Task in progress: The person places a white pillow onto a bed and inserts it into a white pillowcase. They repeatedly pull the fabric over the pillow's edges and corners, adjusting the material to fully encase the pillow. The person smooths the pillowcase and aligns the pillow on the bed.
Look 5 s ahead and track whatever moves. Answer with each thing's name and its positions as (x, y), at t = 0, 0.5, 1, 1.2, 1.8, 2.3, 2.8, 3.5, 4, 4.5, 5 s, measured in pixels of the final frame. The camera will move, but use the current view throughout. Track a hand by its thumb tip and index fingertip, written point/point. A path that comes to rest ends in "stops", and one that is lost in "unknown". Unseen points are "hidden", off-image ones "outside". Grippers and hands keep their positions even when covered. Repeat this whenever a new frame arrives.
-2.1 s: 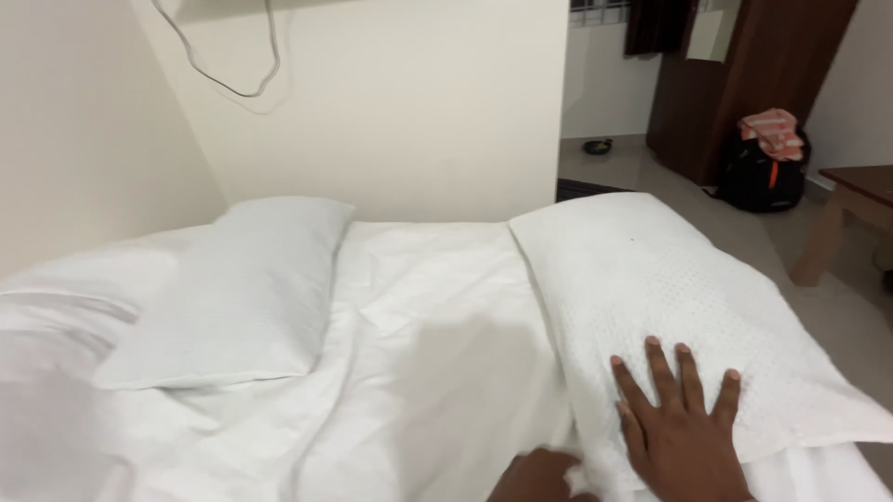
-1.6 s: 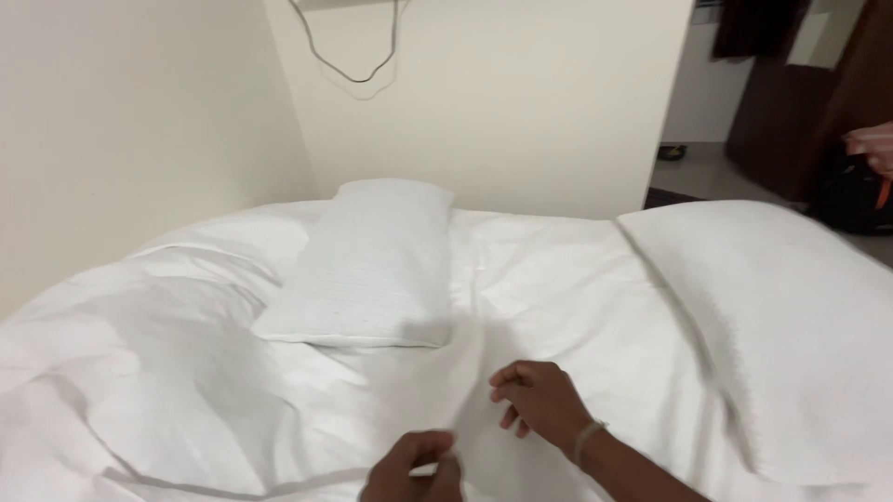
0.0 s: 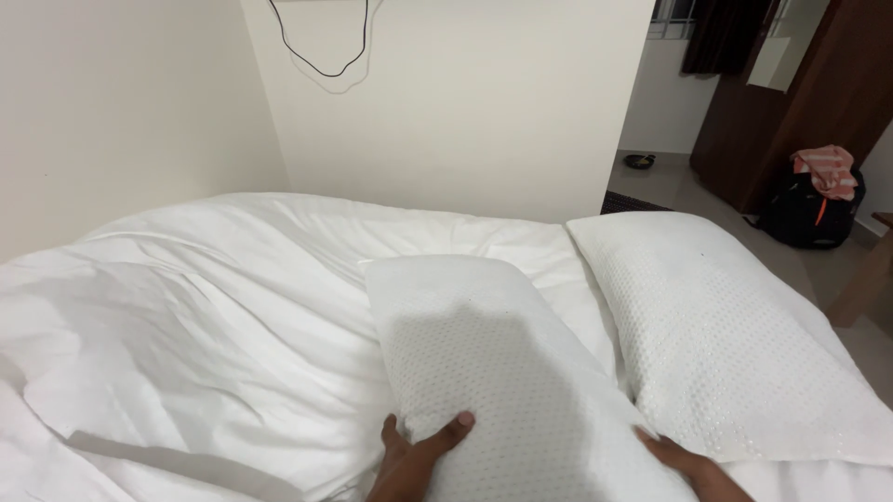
gray-white dotted pillow: (509, 404) (537, 461) outside outside outside outside outside outside outside (523, 501) outside
white pillowcase: (174, 481) (174, 481) (174, 481) (174, 481) outside (168, 501) (215, 472) (476, 330) (515, 402) (494, 387) (487, 391)
right hand: (666, 422)/(672, 426) outside/(847, 453) outside/(816, 497) outside outside outside outside/(417, 501) (629, 351)/(621, 316) (654, 444)/(631, 419) (629, 442)/(621, 428) (623, 417)/(622, 381)

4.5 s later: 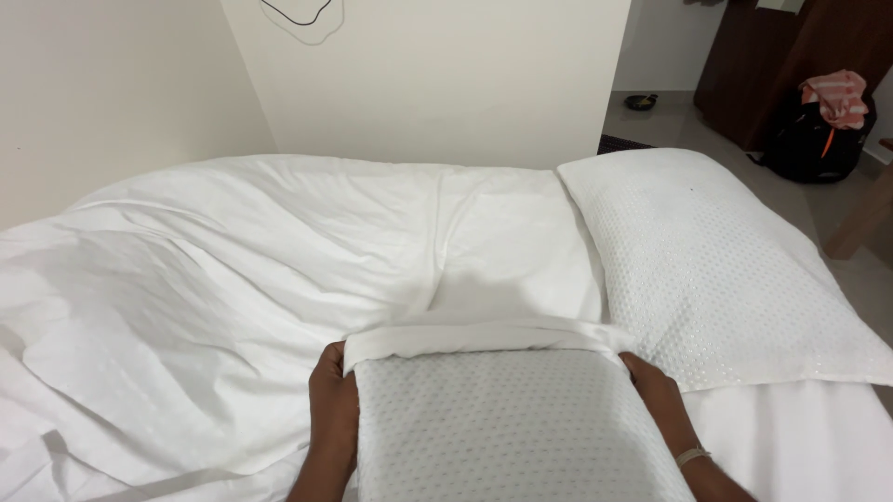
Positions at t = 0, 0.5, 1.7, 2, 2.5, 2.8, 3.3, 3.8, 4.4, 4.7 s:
gray-white dotted pillow: (505, 432) (506, 434) (505, 414) (505, 416) (505, 435) (512, 440) (507, 444) (512, 443) (517, 468) (521, 474)
white pillowcase: (486, 335) (476, 337) (483, 337) (495, 343) (481, 347) (498, 351) (495, 358) (499, 349) (503, 366) (508, 364)
left hand: (373, 360)/(370, 349) (339, 365)/(326, 321) (349, 382)/(362, 352) (359, 392)/(365, 375) (338, 383)/(343, 353) (361, 419)/(367, 390) (378, 442)/(373, 411) (378, 418)/(365, 394) (356, 446)/(361, 395) (381, 426)/(379, 387)
right hand: (616, 379)/(609, 367) (608, 355)/(608, 321) (607, 374)/(599, 355) (599, 373)/(593, 359) (622, 371)/(606, 337) (600, 371)/(600, 353) (606, 396)/(592, 361) (613, 389)/(614, 374) (645, 407)/(629, 400) (633, 398)/(632, 371)

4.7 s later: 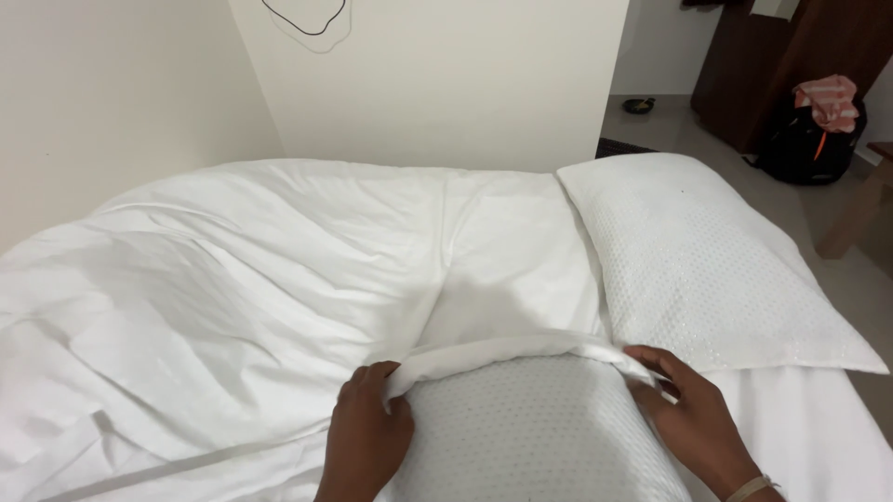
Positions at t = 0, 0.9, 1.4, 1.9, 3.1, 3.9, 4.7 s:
gray-white dotted pillow: (527, 435) (524, 451) (524, 446) (523, 445) (523, 458) (518, 452) (531, 466)
white pillowcase: (513, 347) (511, 369) (506, 362) (514, 368) (502, 361) (496, 362) (510, 362)
left hand: (398, 403)/(395, 369) (412, 418)/(402, 394) (404, 417)/(382, 373) (396, 356)/(388, 397) (348, 382)/(335, 384) (455, 395)/(433, 406) (407, 431)/(408, 382)
right hand: (627, 379)/(626, 356) (627, 401)/(614, 385) (613, 377)/(606, 365) (626, 346)/(617, 382) (614, 376)/(615, 353) (593, 370)/(581, 367) (629, 424)/(615, 372)

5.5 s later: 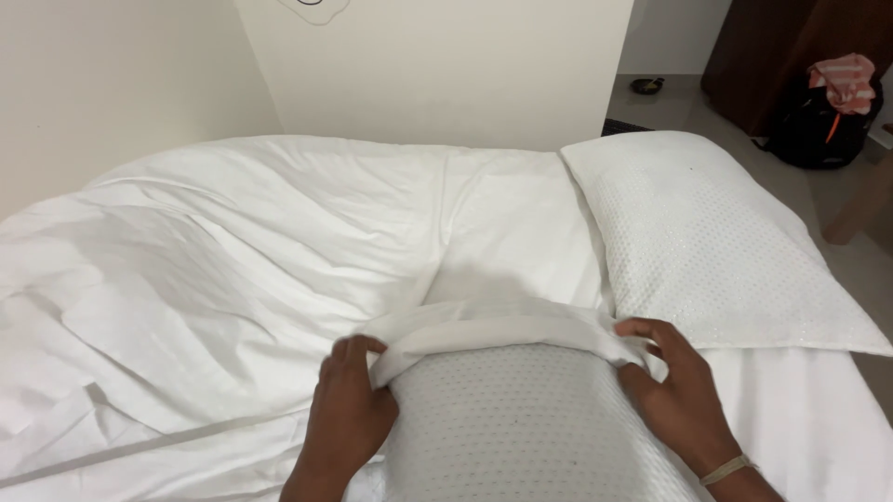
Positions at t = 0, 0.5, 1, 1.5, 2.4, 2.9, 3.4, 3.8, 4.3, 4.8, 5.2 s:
gray-white dotted pillow: (516, 425) (519, 437) (518, 449) (514, 443) (517, 402) (509, 410) (515, 421) (520, 430) (509, 434) (507, 428) (511, 443)
white pillowcase: (502, 325) (496, 333) (498, 350) (494, 335) (500, 275) (496, 309) (494, 314) (498, 325) (496, 332) (487, 325) (493, 336)
left hand: (382, 394)/(381, 356) (448, 373)/(436, 375) (423, 412)/(405, 411) (372, 433)/(380, 375) (407, 366)/(405, 351) (392, 384)/(379, 367) (436, 359)/(405, 338) (430, 375)/(419, 381) (384, 390)/(377, 380) (447, 363)/(440, 368) (472, 416)/(429, 406)
right hand: (619, 366)/(615, 334) (592, 355)/(577, 356) (614, 389)/(609, 396) (619, 411)/(617, 360) (608, 370)/(594, 376) (624, 376)/(615, 368) (579, 359)/(585, 320) (602, 360)/(589, 347) (563, 382)/(562, 379) (561, 368)/(555, 339) (547, 386)/(554, 379)

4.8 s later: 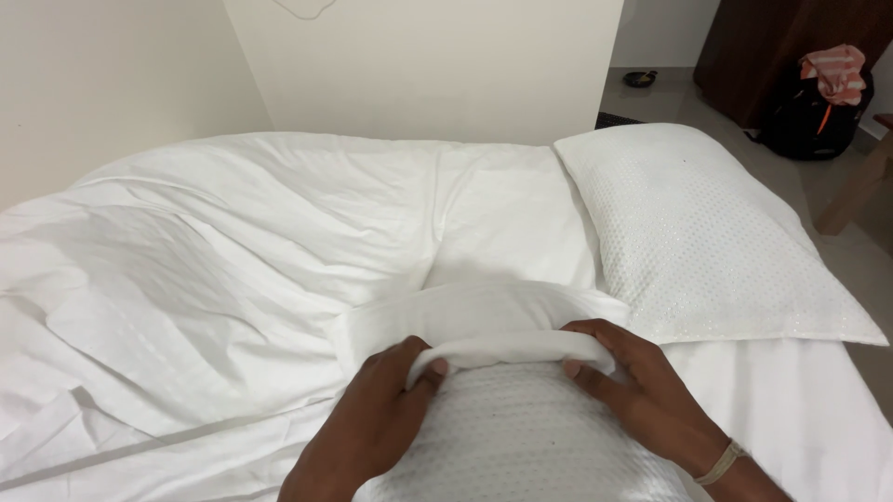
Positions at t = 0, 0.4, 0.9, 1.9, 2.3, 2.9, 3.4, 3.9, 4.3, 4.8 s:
gray-white dotted pillow: (509, 425) (514, 440) (517, 442) (517, 397) (506, 399) (515, 405) (508, 427) (508, 423) (510, 432) (505, 432)
white pillowcase: (488, 321) (494, 333) (487, 335) (495, 289) (490, 303) (496, 308) (488, 330) stops
left hand: (448, 361)/(441, 365) (475, 414)/(430, 404) (445, 425)/(407, 394) (409, 375)/(404, 347) (411, 390)/(408, 349) (442, 355)/(413, 344) (436, 372)/(429, 371) (433, 379)/(416, 369) (421, 405)/(421, 385) (376, 440)/(376, 390)
right hand: (563, 364)/(557, 334) (549, 382)/(556, 375) (569, 381)/(561, 366) (598, 392)/(599, 354) (622, 398)/(608, 380) (604, 342)/(592, 324) (556, 367)/(564, 360) (577, 368)/(580, 358) (599, 376)/(587, 353) (604, 405)/(604, 349)

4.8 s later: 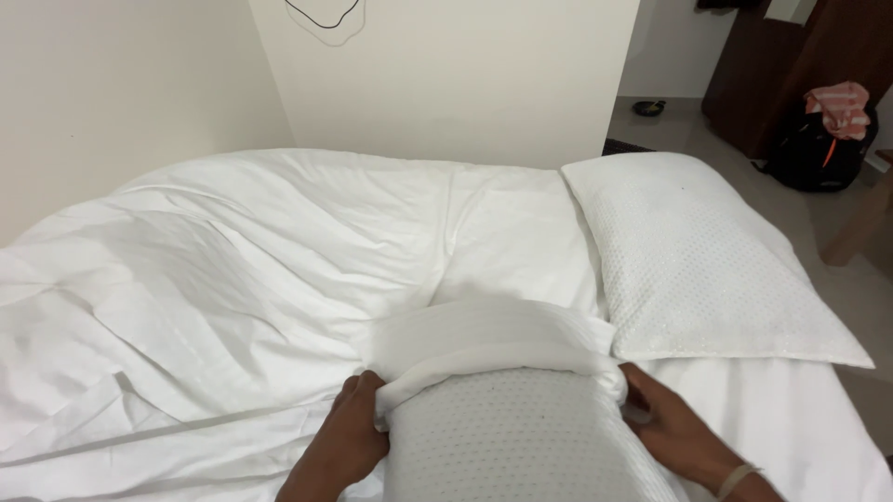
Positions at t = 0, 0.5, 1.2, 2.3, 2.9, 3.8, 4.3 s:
gray-white dotted pillow: (509, 432) (512, 422) (517, 406) (523, 416) stops
white pillowcase: (495, 337) (500, 333) (505, 295) (512, 321) (508, 322) (494, 332) (496, 328)
left hand: (389, 434)/(390, 388) (410, 391)/(402, 383) (410, 372)/(402, 354) (462, 372)/(437, 351) (450, 374)/(441, 362) (471, 388)/(443, 399) (459, 381)/(453, 353)
right hand: (602, 411)/(604, 359) (606, 388)/(609, 366) (613, 374)/(622, 339) (592, 368)/(583, 361) (581, 357)/(582, 350) (566, 369)/(568, 361) (566, 383)/(567, 360)

